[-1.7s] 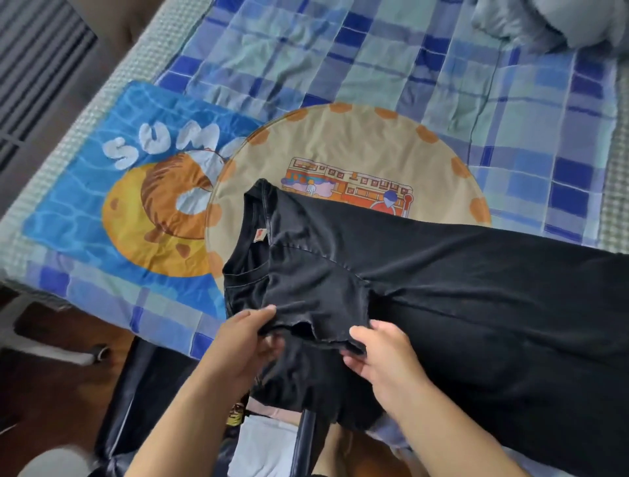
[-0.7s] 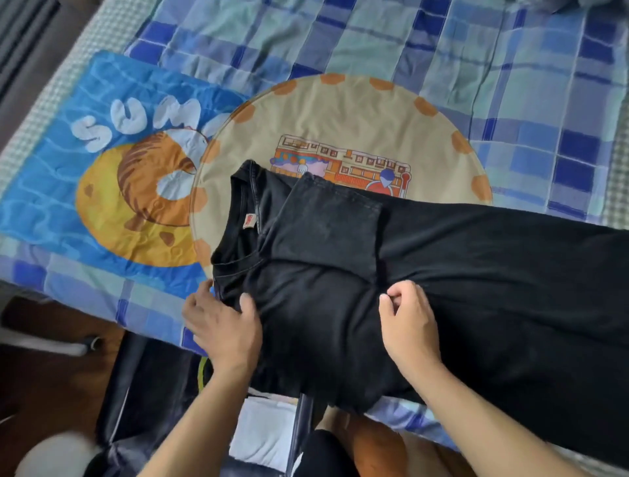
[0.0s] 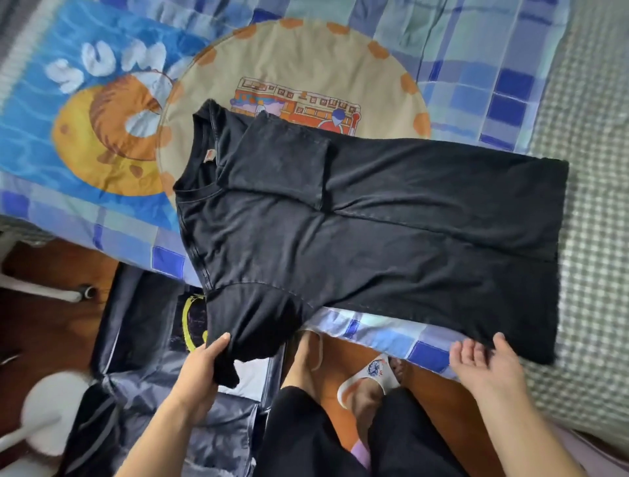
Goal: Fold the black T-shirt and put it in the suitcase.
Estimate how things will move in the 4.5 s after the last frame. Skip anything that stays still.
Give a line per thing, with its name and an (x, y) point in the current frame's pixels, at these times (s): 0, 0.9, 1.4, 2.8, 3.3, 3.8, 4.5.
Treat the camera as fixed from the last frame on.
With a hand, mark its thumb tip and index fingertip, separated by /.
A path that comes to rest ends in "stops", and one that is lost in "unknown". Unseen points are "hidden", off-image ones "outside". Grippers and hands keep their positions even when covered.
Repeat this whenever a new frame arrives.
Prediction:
black T-shirt: (378, 231) (378, 177) (349, 174) (326, 172) (337, 169) (379, 153) (418, 184)
left hand: (231, 337)/(241, 342) (288, 121)/(278, 119) (197, 166)/(192, 170) (255, 112)/(244, 126) (208, 137)/(185, 139) (281, 120)/(281, 90) (385, 205)/(383, 174)
right hand: (491, 322)/(477, 327) (495, 182)/(507, 176) (344, 121)/(357, 111) (325, 132)/(339, 142) (273, 149)/(282, 121) (325, 125)/(336, 100) (548, 196)/(558, 202)

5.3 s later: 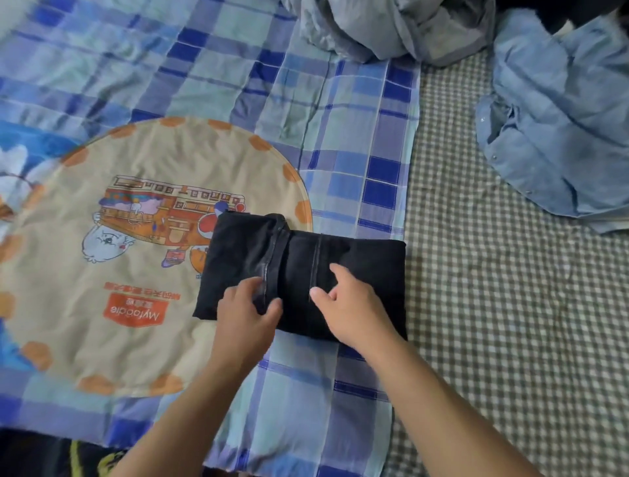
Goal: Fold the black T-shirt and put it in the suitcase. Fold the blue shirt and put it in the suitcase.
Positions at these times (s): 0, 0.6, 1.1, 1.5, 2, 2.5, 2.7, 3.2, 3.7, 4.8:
black T-shirt: (303, 280) (301, 277) (360, 292) (353, 286) (365, 293) outside outside (82, 456) (82, 456) hidden
light blue button-up shirt: (560, 118) (560, 118) (560, 118) (560, 118) (560, 118) (560, 118) (560, 118) (560, 118) (560, 118) outside
left hand: (275, 299)/(263, 280) (238, 265)/(223, 259) (349, 284)/(332, 257) (328, 302)/(314, 322) (355, 313)/(355, 310) outside outside outside (134, 464)/(146, 456) (514, 439)/(521, 359)
right hand: (312, 288)/(330, 261) (313, 287)/(318, 252) (390, 261)/(391, 263) (401, 249)/(414, 232) (369, 287)/(378, 276) outside outside (122, 454)/(122, 425) (145, 451)/(133, 442) (580, 421)/(566, 389)

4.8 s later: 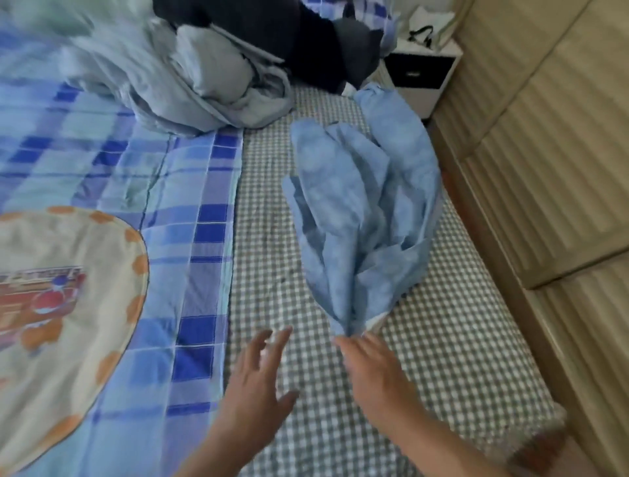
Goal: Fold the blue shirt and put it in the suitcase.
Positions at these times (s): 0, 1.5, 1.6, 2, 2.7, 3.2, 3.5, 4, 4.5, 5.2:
light blue button-up shirt: (362, 211) (229, 350) (232, 376) (232, 451) (288, 367) (275, 393) (287, 396) (280, 424) (282, 426) (269, 358)

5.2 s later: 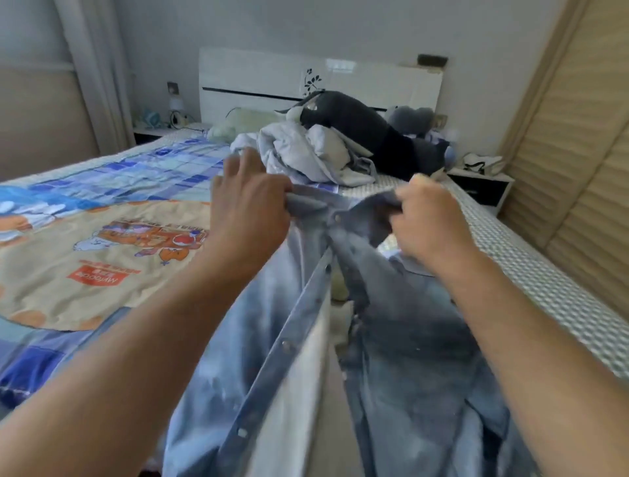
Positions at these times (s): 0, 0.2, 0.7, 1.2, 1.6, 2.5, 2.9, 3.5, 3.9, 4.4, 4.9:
light blue button-up shirt: (344, 339) (353, 306) (341, 375) (358, 378) (357, 369) (346, 363) (338, 372) stops
left hand: (274, 201)/(287, 192) (323, 180)/(299, 152) (293, 329)/(303, 296) (338, 321)/(341, 316) (357, 303)/(326, 306) (336, 288)/(337, 302) (335, 311)/(340, 306) (339, 313)/(346, 313) (337, 321)/(345, 313) (334, 327)/(325, 342) (324, 328)/(323, 343)
right hand: (393, 206)/(376, 202) (372, 175)/(395, 137) (383, 332)/(376, 295) (380, 326)/(368, 296) (384, 308)/(378, 310) (367, 282)/(359, 290) (354, 296)/(344, 291) (351, 303)/(346, 312) (346, 315)/(341, 299) (342, 321)/(331, 312) (344, 322)/(341, 337)

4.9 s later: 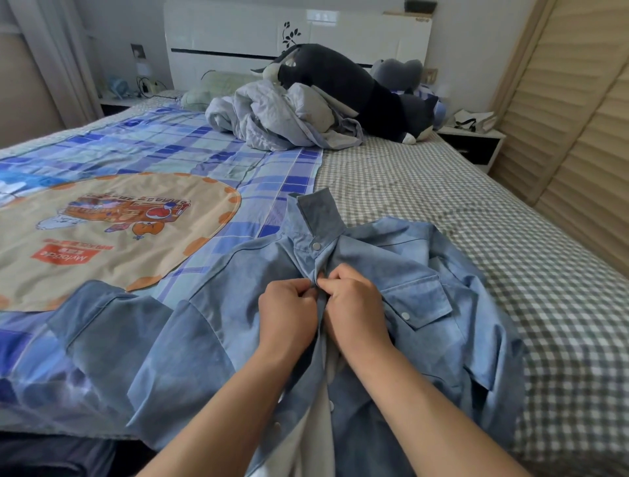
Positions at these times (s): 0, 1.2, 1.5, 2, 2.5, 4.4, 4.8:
light blue button-up shirt: (324, 334) (328, 354) (310, 356) (298, 350) (289, 353) (334, 324) (344, 324)
left hand: (306, 291)/(305, 306) (280, 323)/(260, 326) (280, 344)/(279, 351) (287, 334)/(268, 366) (282, 335)/(257, 365) (370, 400)/(371, 404) (375, 317)/(356, 326)
right hand: (326, 284)/(323, 299) (370, 307)/(366, 304) (339, 289)/(337, 299) (315, 327)/(299, 306) (307, 343)/(296, 341) (428, 241)/(431, 233) (401, 260)/(426, 272)

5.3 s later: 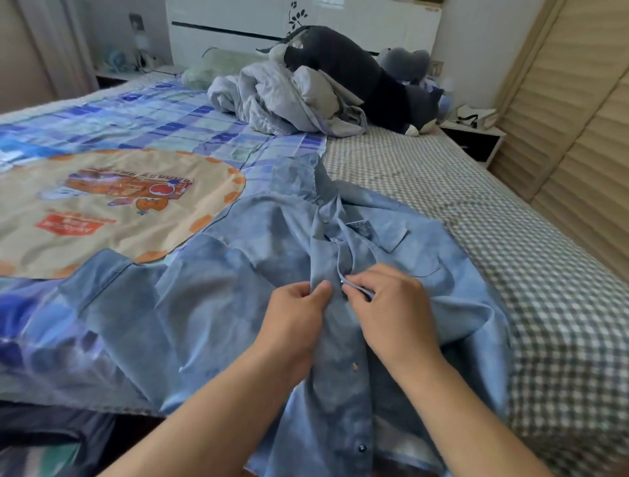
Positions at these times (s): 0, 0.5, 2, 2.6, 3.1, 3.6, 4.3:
light blue button-up shirt: (334, 300) (333, 300) (331, 317) (312, 354) (310, 351) (316, 340) (333, 362)
left hand: (329, 286)/(345, 298) (328, 283)/(344, 293) (302, 389)/(293, 394) (318, 405)/(329, 403) (319, 406)/(337, 402) (280, 392)/(299, 382) outside/(282, 471)
right hand: (344, 286)/(345, 283) (342, 291)/(341, 295) (374, 375)/(378, 395) (330, 411)/(321, 394) (325, 410)/(317, 390) (379, 416)/(351, 400) (441, 400)/(447, 416)

